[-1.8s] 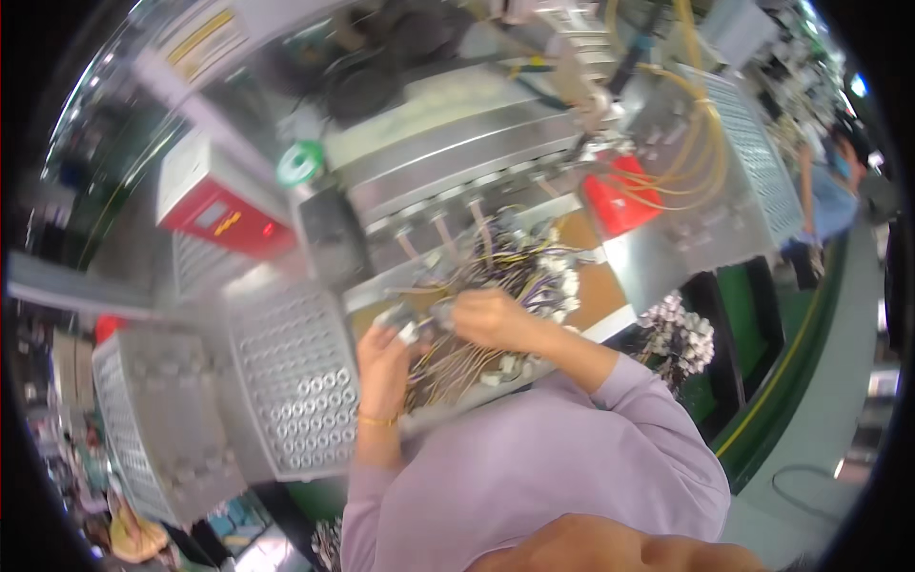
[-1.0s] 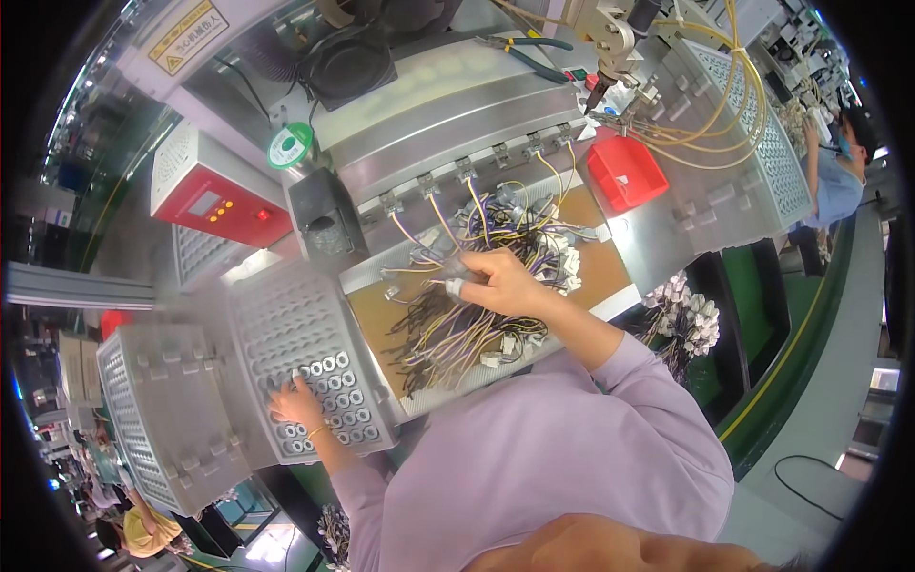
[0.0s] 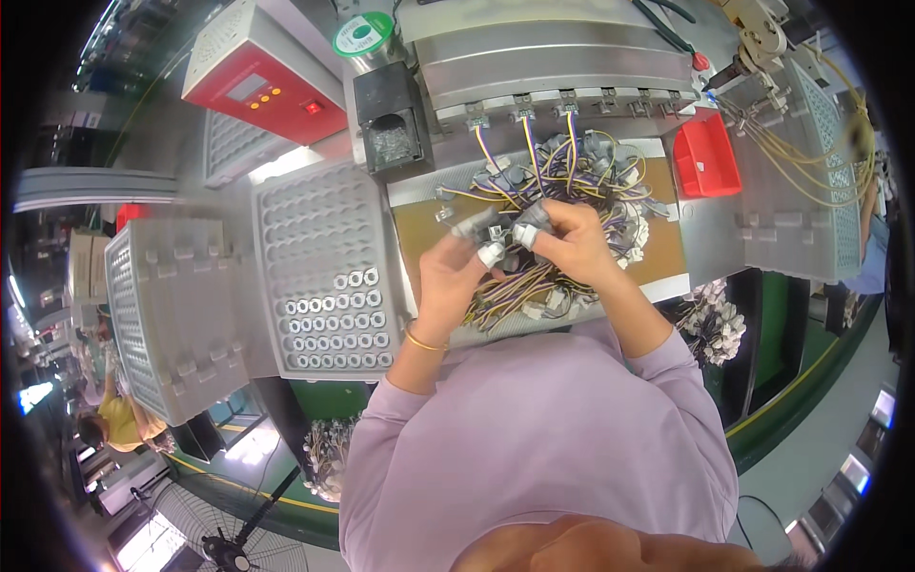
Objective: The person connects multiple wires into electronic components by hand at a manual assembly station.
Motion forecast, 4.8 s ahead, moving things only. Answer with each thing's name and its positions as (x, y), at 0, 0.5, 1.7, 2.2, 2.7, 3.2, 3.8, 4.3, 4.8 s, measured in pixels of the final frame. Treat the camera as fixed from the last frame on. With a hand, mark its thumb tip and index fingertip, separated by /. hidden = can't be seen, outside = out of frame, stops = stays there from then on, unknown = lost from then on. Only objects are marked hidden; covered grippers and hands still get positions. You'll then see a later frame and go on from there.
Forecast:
yellow and purple wire harness: (540, 232) (543, 236) (663, 180) (624, 154) (618, 148) (612, 136) stops
yellow and purple wire harness: hidden hidden hidden hidden (513, 252) (504, 249) (529, 237) (525, 235) (540, 241)
small round metal component: (495, 235) (512, 241) hidden (614, 121) (609, 108) stops
small round metal component: (342, 282) (342, 282) (342, 282) (342, 282) (342, 282) (342, 282) (326, 289) (458, 241) (500, 249)
left hand: (496, 249)/(491, 212) (506, 257)/(501, 220) (537, 263)/(540, 248) (466, 252)/(463, 229) (496, 269)/(500, 248) (467, 268)/(464, 242) (336, 292)/(317, 287) (467, 254)/(457, 217) (502, 266)/(494, 223)
right hand: (525, 236)/(531, 236) (536, 243)/(546, 237) (641, 151)/(634, 142) (628, 127)/(624, 133) (623, 120)/(622, 133) (515, 261)/(525, 253) (523, 242)/(510, 230) (511, 241)/(510, 236) (525, 247)/(526, 240)

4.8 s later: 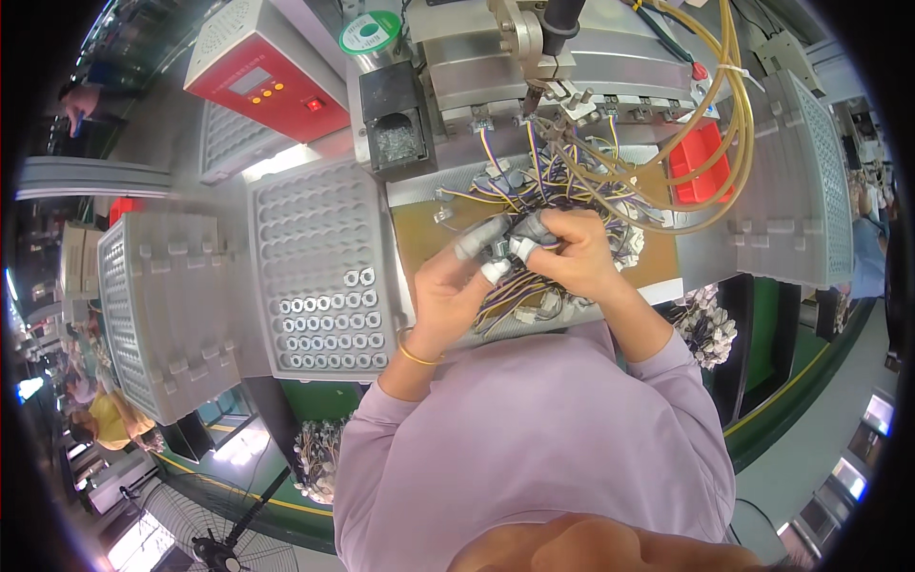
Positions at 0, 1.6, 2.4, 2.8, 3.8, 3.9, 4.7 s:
yellow and purple wire harness: (539, 243) (650, 158) hidden hidden hidden hidden hidden
yellow and purple wire harness: hidden hidden (499, 260) (515, 267) (544, 245) (543, 243) (565, 248)
small round metal component: (502, 249) (648, 114) hidden hidden hidden hidden hidden
small round metal component: (352, 279) (352, 279) (352, 279) (352, 279) (337, 279) (338, 267) (517, 251)
left hand: (501, 267)/(494, 224) (481, 269)/(487, 246) (484, 263)/(487, 246) (484, 292)/(476, 259) (342, 278)/(328, 270) (342, 271)/(328, 258) (516, 270)/(513, 225)
right hand: (524, 248)/(525, 242) (663, 123)/(647, 121) (532, 296)/(518, 279) (536, 273)/(530, 263) (536, 254)/(533, 241) (535, 251)/(531, 238) (545, 254)/(544, 245)

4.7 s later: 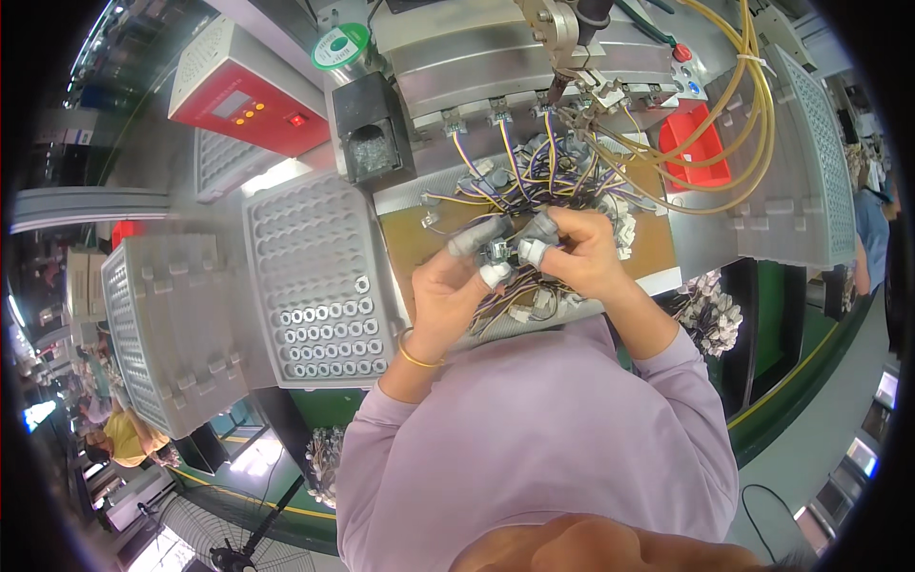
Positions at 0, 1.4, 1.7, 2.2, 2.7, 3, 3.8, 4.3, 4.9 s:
yellow and purple wire harness: (543, 246) (663, 155) (663, 147) (651, 151) stops
yellow and purple wire harness: hidden hidden hidden hidden (474, 248) (466, 243) (456, 234) (469, 232) (479, 230)
small round metal component: (499, 252) (661, 122) hidden hidden hidden hidden hidden hidden hidden
small round metal component: (362, 285) (362, 285) (362, 285) (362, 285) (362, 285) (362, 285) (362, 285) (347, 291) (440, 242)
left hand: (500, 271)/(494, 225) (552, 279)/(559, 246) (451, 233)/(451, 210) (470, 283)/(463, 245) (445, 285)/(435, 258) (441, 256)/(424, 225) (422, 254)/(415, 228) (355, 289)/(342, 286) (444, 257)/(431, 219)
right hand: (528, 252)/(527, 244) (665, 122)/(661, 134) (670, 109)/(660, 118) (602, 251)/(604, 229) (499, 243)/(481, 216) (493, 239)/(474, 217) (462, 240)/(454, 229) (455, 242)/(467, 232) (467, 238)/(469, 236)

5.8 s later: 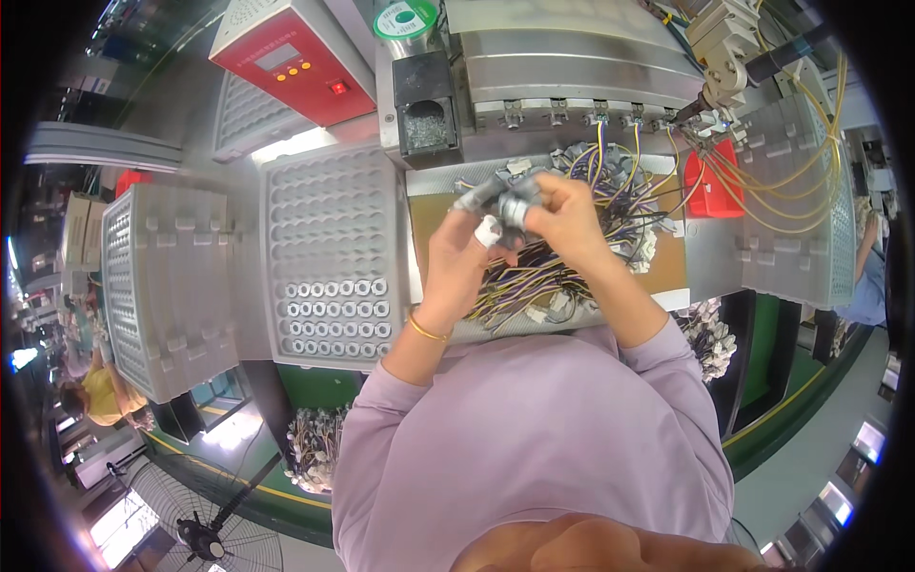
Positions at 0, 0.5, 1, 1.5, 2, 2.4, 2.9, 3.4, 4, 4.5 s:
yellow and purple wire harness: (535, 217) (537, 166) (515, 147) stops
yellow and purple wire harness: hidden hidden (507, 233) (521, 221) (517, 219) (531, 225) (538, 230) (546, 219) (581, 169) (561, 145)
small round metal component: (500, 209) (517, 131) (514, 115) stops
small round metal component: (292, 290) (292, 290) (292, 290) (275, 283) (309, 259) (486, 228) (507, 232) (511, 208) (563, 129) (560, 113)
left hand: (492, 222)/(502, 200) (484, 242)/(484, 225) (463, 256)/(461, 232) (295, 274)/(281, 272) (317, 263)/(305, 244) (489, 244)/(481, 205) (495, 245)/(493, 213) (501, 220)/(510, 195) (505, 249)/(512, 232) (479, 254)/(483, 235)
right hand: (515, 206)/(508, 202) (530, 143)/(528, 146) (508, 220)/(510, 210) (512, 229)/(509, 220) (513, 224)/(510, 217) (515, 228)/(516, 227) (527, 236)/(533, 231) (527, 207)/(521, 203) (579, 149)/(579, 147) (581, 153)/(578, 153)

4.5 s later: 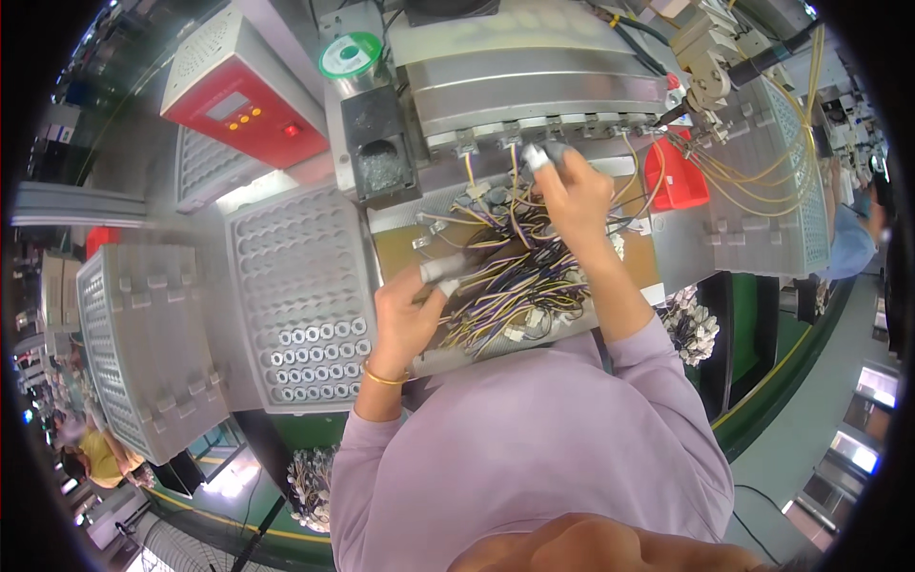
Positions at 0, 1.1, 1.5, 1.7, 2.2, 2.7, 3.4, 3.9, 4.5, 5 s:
yellow and purple wire harness: hidden (485, 258) (496, 258) (503, 261) (503, 261) (570, 183) (560, 170) (557, 160) stops
yellow and purple wire harness: hidden hidden hidden hidden hidden hidden hidden (452, 275) (476, 266) (480, 265)
small round metal component: (284, 337) (340, 276) (457, 265) (464, 268) (469, 256) (560, 147) (556, 137) hidden hidden hidden
small round metal component: hidden hidden (298, 336) (298, 336) (298, 336) (298, 336) (298, 336) (298, 336) (295, 336) (418, 273)
left hand: (447, 285)/(448, 265) (347, 287)/(334, 260) (458, 278)/(447, 236) (464, 282)/(454, 242) (459, 258)/(463, 236) (515, 275)/(508, 230) (425, 303)/(428, 286) (423, 293)/(419, 264) (291, 337)/(277, 337) (414, 284)/(403, 247)
right hand: (536, 171)/(534, 171) (472, 264)/(478, 256) (483, 264)/(479, 258) (491, 267)/(489, 259) (489, 258)/(488, 258) (573, 159)/(575, 168) (572, 143)/(560, 147) (467, 270)/(455, 255) (477, 271)/(469, 261) (473, 266)/(467, 258)

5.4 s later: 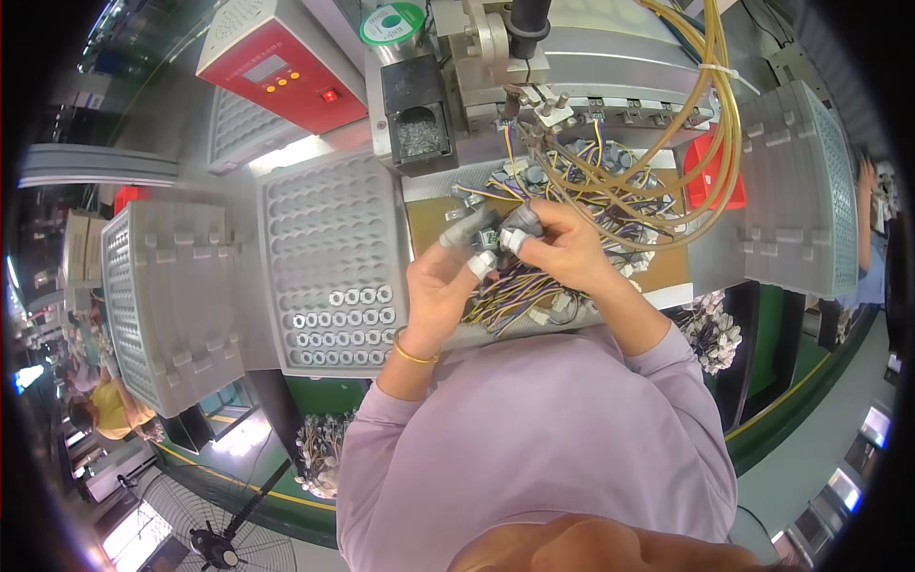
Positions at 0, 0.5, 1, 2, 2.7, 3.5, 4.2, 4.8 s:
yellow and purple wire harness: (529, 236) (538, 247) (647, 185) (629, 141) (629, 141) hidden hidden hidden
yellow and purple wire harness: hidden hidden hidden (494, 197) (514, 238) (539, 240) (550, 240) (557, 243)
small round metal component: (488, 240) (503, 239) (637, 152) hidden hidden hidden hidden hidden
small round metal component: (336, 297) (336, 297) (336, 297) (336, 297) (336, 297) (327, 300) (504, 243) (521, 247)
left hand: (486, 258)/(477, 212) (489, 249)/(497, 225) (558, 240)/(562, 195) (475, 202)/(478, 182) (474, 246)/(489, 222) (334, 301)/(321, 303) (506, 260)/(498, 218) (515, 267)/(513, 226)
right hand: (513, 240)/(510, 235) (520, 248)/(518, 245) (630, 163)/(625, 157) (589, 211)/(603, 214) (527, 245)/(515, 226) (535, 248)/(521, 234) (531, 241)/(535, 240) (543, 250)/(555, 248)

